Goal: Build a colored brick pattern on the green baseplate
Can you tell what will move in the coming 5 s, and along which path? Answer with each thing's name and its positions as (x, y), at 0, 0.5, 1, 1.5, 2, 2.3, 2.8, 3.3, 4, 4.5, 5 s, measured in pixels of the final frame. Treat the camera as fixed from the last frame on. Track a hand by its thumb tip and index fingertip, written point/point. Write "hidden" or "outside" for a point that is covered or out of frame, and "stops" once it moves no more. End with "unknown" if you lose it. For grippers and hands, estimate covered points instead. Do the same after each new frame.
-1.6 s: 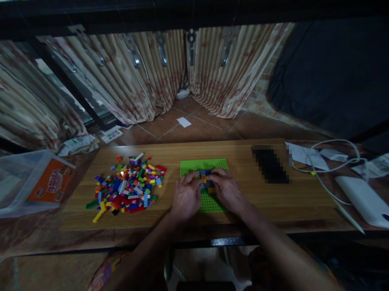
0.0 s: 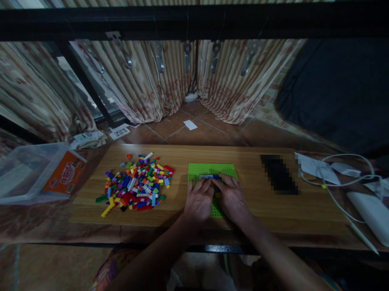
left hand: (211, 195)/(216, 188) (213, 194)/(216, 188) (201, 181)/(206, 177) (194, 176)/(197, 171) (187, 171)/(189, 166) (139, 153)/(144, 154) (89, 151)/(99, 164) (65, 155)/(80, 164) (50, 163)/(61, 170) (51, 161)/(62, 171) (54, 161)/(63, 171)
right hand: (224, 190)/(211, 181) (220, 189)/(211, 181) (236, 182)/(226, 171) (229, 181)/(225, 175) (219, 185)/(218, 179) (213, 191)/(211, 190) (176, 216)/(173, 216) (142, 206)/(137, 200) (148, 195)/(145, 190) (147, 200)/(146, 196) (145, 206)/(144, 201)

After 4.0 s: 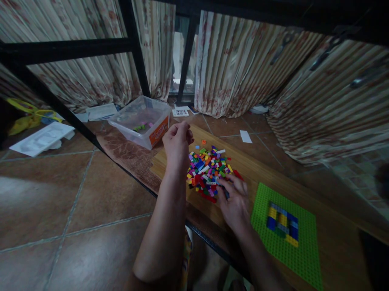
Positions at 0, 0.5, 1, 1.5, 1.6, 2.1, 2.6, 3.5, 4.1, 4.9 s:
gray rectangular brick: hidden hidden hidden hidden hidden hidden (209, 197) (286, 225) (296, 227) (285, 224)
left hand: (187, 121)/(189, 131) (189, 120)/(189, 131) (189, 121)/(189, 132) (190, 121)/(189, 131) (189, 121)/(189, 131) (191, 121)/(189, 132) (191, 122)/(190, 132) (208, 128)/(204, 132) (249, 153)/(246, 157) (269, 203)/(267, 207)
right hand: (221, 187)/(217, 181) (218, 191)/(216, 186) (214, 195)/(212, 189) (211, 197)/(209, 191) (211, 198)/(210, 193) (209, 197)/(208, 193) (209, 197)/(208, 198) (286, 235)/(281, 226) (302, 232)/(295, 225) (294, 230)/(286, 226)

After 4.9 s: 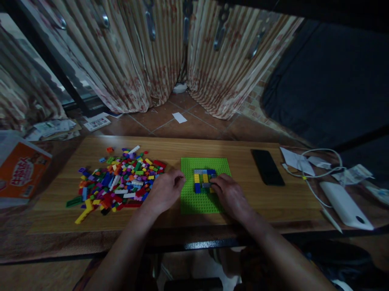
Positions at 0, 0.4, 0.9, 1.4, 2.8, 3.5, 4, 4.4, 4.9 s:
left hand: (183, 179)/(186, 183) (186, 181)/(188, 184) (188, 184)/(189, 187) (187, 184)/(187, 186) (185, 181)/(185, 184) (50, 147)/(60, 151) (39, 151)/(47, 156) (45, 151)/(51, 156) (55, 148)/(59, 153)
right hand: (213, 185)/(209, 186) (214, 187)/(208, 184) (214, 187)/(207, 185) (217, 182)/(211, 180) (215, 184)/(215, 185) (184, 204)/(184, 203) (152, 207)/(155, 200) (149, 206)/(151, 197) (142, 205)/(141, 202)

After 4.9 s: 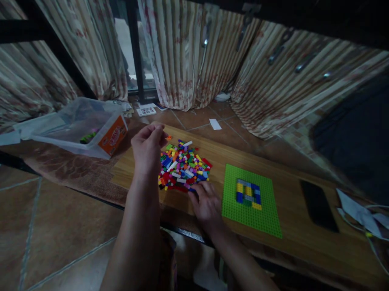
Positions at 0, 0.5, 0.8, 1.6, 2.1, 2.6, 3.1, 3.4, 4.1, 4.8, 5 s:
small gray brick: hidden hidden hidden hidden hidden (201, 171) (256, 187) (256, 193) (243, 191) stops
left hand: (165, 126)/(164, 130) (167, 126)/(167, 130) (165, 127)/(165, 131) (166, 127)/(166, 132) (167, 128)/(168, 133) (169, 129)/(169, 133) (205, 142)/(204, 146) (238, 179)/(240, 182) (240, 193)/(242, 194) stops
right hand: (192, 191)/(190, 188) (192, 191)/(191, 189) (199, 183)/(195, 179) (203, 181)/(202, 181) (203, 173)/(200, 169) (203, 171)/(201, 172) (258, 188)/(253, 185) (258, 193)/(255, 191) (247, 192)/(242, 192) stops

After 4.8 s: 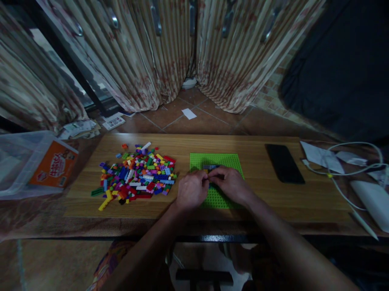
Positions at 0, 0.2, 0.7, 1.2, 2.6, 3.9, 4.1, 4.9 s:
left hand: (206, 180)/(208, 181) (206, 180)/(207, 182) (206, 181)/(208, 181) (206, 181)/(208, 182) (204, 177)/(206, 179) (208, 190)/(211, 183) stops
right hand: (212, 178)/(207, 178) (211, 177)/(208, 179) (214, 180)/(209, 181) (211, 178)/(208, 179) (212, 179)/(210, 184) (216, 177)/(210, 182) (215, 177)/(210, 182) (235, 168)/(230, 169)

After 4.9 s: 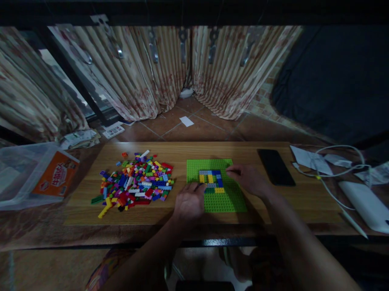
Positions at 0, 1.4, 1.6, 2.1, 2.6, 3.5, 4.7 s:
small blue brick: hidden hidden hidden hidden (184, 172) (204, 175) (206, 178)
left hand: (202, 194)/(206, 186) (155, 187)/(162, 186) (155, 188)/(163, 186) (157, 186)/(160, 186) (185, 175)/(186, 176) (203, 176)/(204, 176) (203, 178)/(205, 176)
right hand: (228, 173)/(225, 174) (218, 187)/(223, 189) (218, 186)/(223, 187) (218, 185)/(222, 186) (221, 173)/(218, 174) (209, 181)/(212, 184) (211, 180)/(210, 180)

